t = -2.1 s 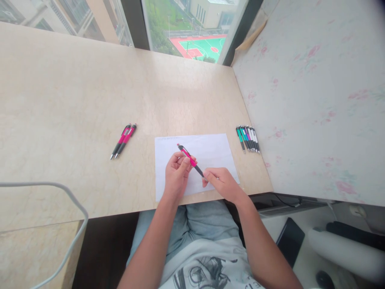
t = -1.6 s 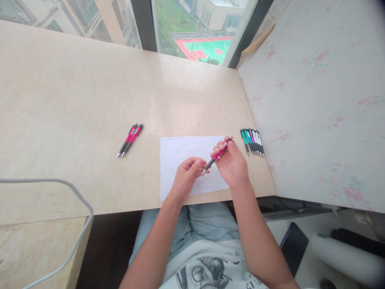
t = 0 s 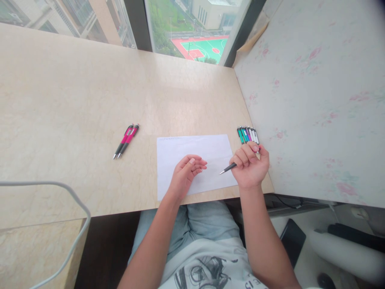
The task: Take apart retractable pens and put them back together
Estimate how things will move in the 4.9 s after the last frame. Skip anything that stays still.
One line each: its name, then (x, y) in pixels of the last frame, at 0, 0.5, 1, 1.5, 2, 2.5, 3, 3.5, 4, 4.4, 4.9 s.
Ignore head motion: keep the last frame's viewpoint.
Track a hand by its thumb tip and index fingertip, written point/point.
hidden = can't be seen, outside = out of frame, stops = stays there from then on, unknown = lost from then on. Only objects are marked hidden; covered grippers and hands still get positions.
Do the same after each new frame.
pink retractable pen with black grip: (239, 162) (228, 160) (210, 153) (192, 134) (188, 133) (188, 133) (191, 132) (202, 132) (215, 162) (218, 165) (219, 164)
left hand: (195, 159)/(200, 160) (200, 165)/(207, 168) (197, 170)/(201, 172) (173, 166)/(173, 160) (173, 165)/(172, 160) (173, 165)/(171, 160) (173, 165)/(171, 160) (173, 165)/(172, 160) (198, 179)/(197, 173) (206, 190)/(202, 181) (212, 188)/(209, 179)
right hand: (260, 145)/(258, 154) (251, 140)/(246, 149) (204, 149)/(193, 159) (183, 128)/(184, 138) (181, 130)/(187, 141) (183, 131)/(189, 141) (186, 130)/(192, 141) (193, 129)/(194, 134) (209, 153)/(213, 141) (211, 156)/(214, 143) (212, 165)/(215, 149)

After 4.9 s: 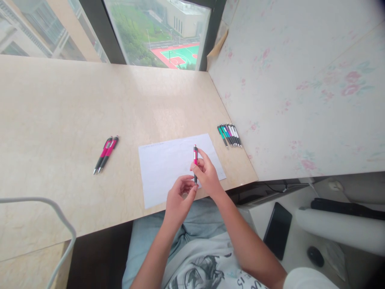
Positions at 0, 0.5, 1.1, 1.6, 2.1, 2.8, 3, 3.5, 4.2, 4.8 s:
pink retractable pen with black grip: (196, 163) (210, 151) (218, 136) stops
left hand: (196, 187)/(193, 179) (190, 182)/(193, 178) (185, 182)/(189, 179) (185, 182)/(188, 179) (185, 182)/(188, 179) (185, 182)/(189, 179) (184, 182)/(188, 178) (130, 169)/(130, 165) (109, 161)/(105, 156) (113, 160)/(109, 154)
right hand: (193, 165)/(196, 149) (211, 159)/(210, 155) (221, 142)/(222, 143) (223, 142)/(225, 145) (224, 142)/(226, 144) (220, 147)/(220, 148) (207, 157)/(207, 159) (194, 170)/(193, 173) stops

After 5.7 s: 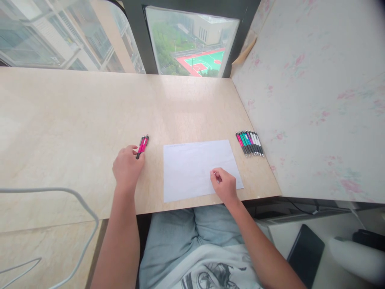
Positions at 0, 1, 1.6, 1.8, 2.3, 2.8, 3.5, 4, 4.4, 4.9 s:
pink retractable pen barrel: (144, 147) (143, 147) (147, 146) (148, 146) (146, 141) (174, 158) (182, 165) (181, 169) stops
black pen grip section with silver tip: (138, 156) (139, 157) hidden hidden hidden (183, 172) (195, 175) (197, 176) stops
left hand: (142, 154)/(138, 149) (144, 153)/(139, 153) (145, 153)/(142, 154) (146, 153)/(143, 154) (144, 150)/(142, 152) (178, 166)/(180, 167) (190, 173)/(192, 172) (185, 172)/(185, 173) stops
right hand: (212, 173)/(211, 176) (213, 173)/(211, 176) (213, 173)/(212, 176) (213, 173)/(212, 176) (213, 173)/(212, 176) (213, 172)/(211, 175) (202, 178)/(199, 179) (204, 177)/(201, 182) (206, 176)/(203, 185) (207, 176)/(205, 185)

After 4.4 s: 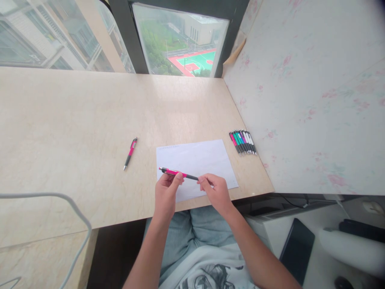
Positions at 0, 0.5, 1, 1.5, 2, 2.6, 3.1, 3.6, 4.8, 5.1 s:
right hand: (200, 177)/(198, 187) (201, 178)/(200, 187) (204, 174)/(203, 182) (205, 175)/(205, 181) (204, 176)/(205, 181) (207, 174)/(206, 185) (206, 173)/(203, 188) (202, 176)/(200, 185) (206, 174)/(205, 189) (204, 175)/(201, 180)

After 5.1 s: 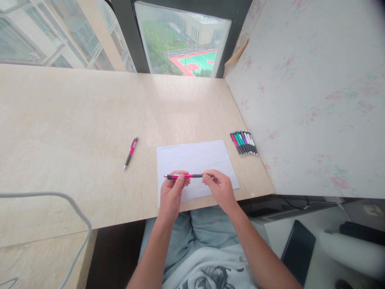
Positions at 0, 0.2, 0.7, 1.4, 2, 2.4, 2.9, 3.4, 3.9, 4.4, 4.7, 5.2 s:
pink retractable pen barrel: (179, 177) (177, 176) (179, 177) (181, 178) (180, 175) (183, 178) (181, 174) (182, 173) (188, 176) (186, 175) (184, 174) (174, 167)
black pen grip section with silver tip: (199, 176) (198, 176) (200, 177) (202, 175) (201, 175) (204, 177) (202, 173) (202, 171) (211, 170) (214, 165) (220, 163) (210, 146)
left hand: (182, 175)/(186, 175) (182, 174)/(185, 174) (183, 175)/(187, 174) (184, 176)/(188, 174) (185, 176)/(188, 173) (190, 176)/(193, 176) (188, 172)/(190, 174) (192, 172)/(190, 171) (194, 175)/(194, 172) (192, 173)/(191, 171) (190, 173)/(189, 171) (180, 165)/(179, 164)
right hand: (205, 176)/(203, 181) (204, 177)/(202, 172) (206, 175)/(204, 176) (209, 174)/(207, 181) (207, 176)/(206, 178) (211, 171)/(212, 187) (206, 175)/(205, 173) (208, 174)/(206, 170) (215, 170)/(212, 169) (218, 164)/(215, 163) (224, 163)/(223, 161) (212, 148)/(211, 149)

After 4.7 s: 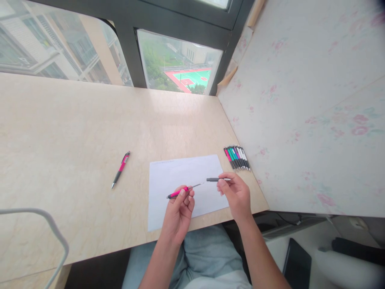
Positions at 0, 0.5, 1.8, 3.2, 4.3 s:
pink retractable pen barrel: (179, 193) (169, 185) (171, 186) (176, 191) (177, 192)
black pen grip section with silver tip: (216, 180) (205, 161) stops
left hand: (186, 191)/(184, 188) (176, 183)/(174, 181) (180, 184)/(179, 181) (187, 191)/(187, 189) (187, 192)/(191, 191)
right hand: (220, 180)/(219, 178) (207, 164)/(206, 164) (208, 168)/(204, 168) (201, 191)/(199, 193) (203, 192)/(201, 194)

